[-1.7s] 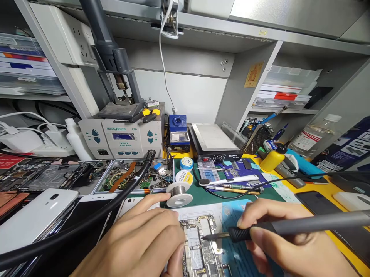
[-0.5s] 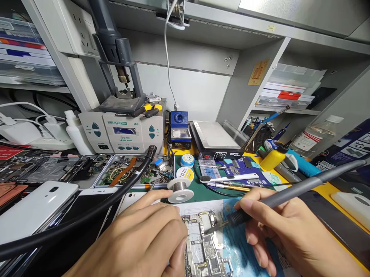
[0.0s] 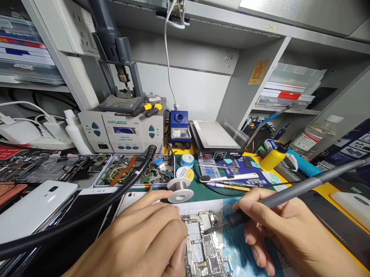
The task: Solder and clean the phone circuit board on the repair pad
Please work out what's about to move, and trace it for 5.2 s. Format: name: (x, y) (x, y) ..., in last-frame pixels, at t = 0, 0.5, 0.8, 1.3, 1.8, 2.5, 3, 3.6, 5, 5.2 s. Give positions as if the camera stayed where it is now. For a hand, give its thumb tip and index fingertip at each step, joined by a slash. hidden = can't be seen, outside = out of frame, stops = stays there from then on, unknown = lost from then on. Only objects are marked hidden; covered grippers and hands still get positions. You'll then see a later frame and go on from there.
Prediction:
gray soldering iron: (280, 198) (281, 197) (280, 197) (280, 198) (279, 202) (284, 209) (287, 212) (283, 199) (285, 191) (283, 191)
right hand: (233, 196)/(242, 216) (233, 197)/(241, 216) (233, 195)/(241, 216) (234, 195)/(243, 217) (232, 196)/(243, 221) (230, 208)/(245, 230) (231, 214)/(244, 230) (235, 202)/(249, 217) (237, 199)/(248, 208) (238, 192)/(249, 206)

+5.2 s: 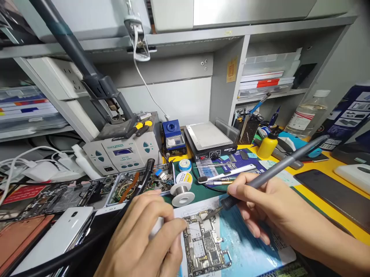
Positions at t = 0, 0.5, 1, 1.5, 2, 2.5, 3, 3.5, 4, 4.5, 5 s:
gray soldering iron: (261, 179) (269, 173) (277, 172) (284, 170) (283, 170) (281, 171) (270, 179) (259, 182) stops
white spool of solder wire: (182, 195) (182, 195) (182, 195) (183, 193) (186, 195) (188, 201) (194, 198) (181, 194) stops
left hand: (169, 225)/(184, 231) (175, 225)/(172, 241) (201, 247)/(183, 258) (207, 205)/(196, 226) (213, 203)/(198, 239) (199, 194)/(186, 217) (200, 203)/(192, 204) (189, 207)/(188, 205) (187, 214)/(192, 213) (188, 216)/(194, 217) (189, 214)/(196, 214)
right hand: (223, 187)/(237, 198) (235, 177)/(247, 189) (242, 175)/(253, 189) (244, 174)/(256, 188) (245, 172)/(257, 186) (246, 173)/(256, 184) (235, 198)/(238, 198) (221, 197)/(230, 208) (217, 210)/(230, 211) (217, 211)/(231, 215) (217, 208)/(229, 211)

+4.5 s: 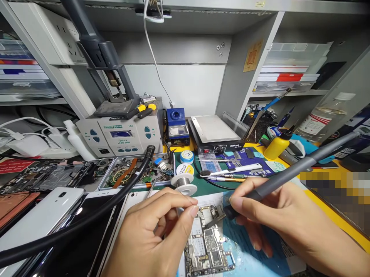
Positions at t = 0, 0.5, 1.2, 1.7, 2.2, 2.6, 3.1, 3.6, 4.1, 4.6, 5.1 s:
left hand: (191, 211)/(198, 214) (192, 209)/(199, 210) (194, 214)/(202, 220) (194, 214)/(203, 219) (194, 215)/(204, 221) (194, 216)/(205, 221) (194, 216)/(203, 219) (193, 217)/(203, 222) (193, 217)/(204, 220) (194, 218)/(203, 221) (194, 219)/(204, 223)
right hand: (224, 210)/(239, 215) (224, 207)/(237, 211) (225, 204)/(236, 210) (224, 200)/(236, 210) (225, 204)/(238, 212) (224, 207)/(237, 211) stops

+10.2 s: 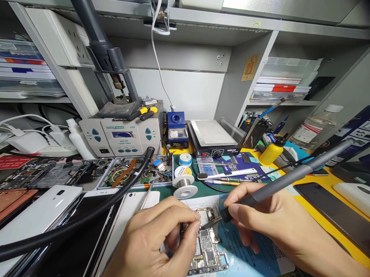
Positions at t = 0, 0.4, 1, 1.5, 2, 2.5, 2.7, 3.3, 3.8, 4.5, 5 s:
gray soldering iron: (273, 187) (274, 186) (274, 187) (274, 188) (280, 199) (283, 202) (282, 202) (279, 192) stops
right hand: (222, 209)/(227, 210) (223, 206)/(229, 208) (225, 212)/(229, 210) (224, 210)/(230, 210) (236, 223)/(234, 215) (237, 226)/(235, 219) (234, 224)/(233, 217) (224, 215)/(232, 214) (225, 218)/(232, 216) stops

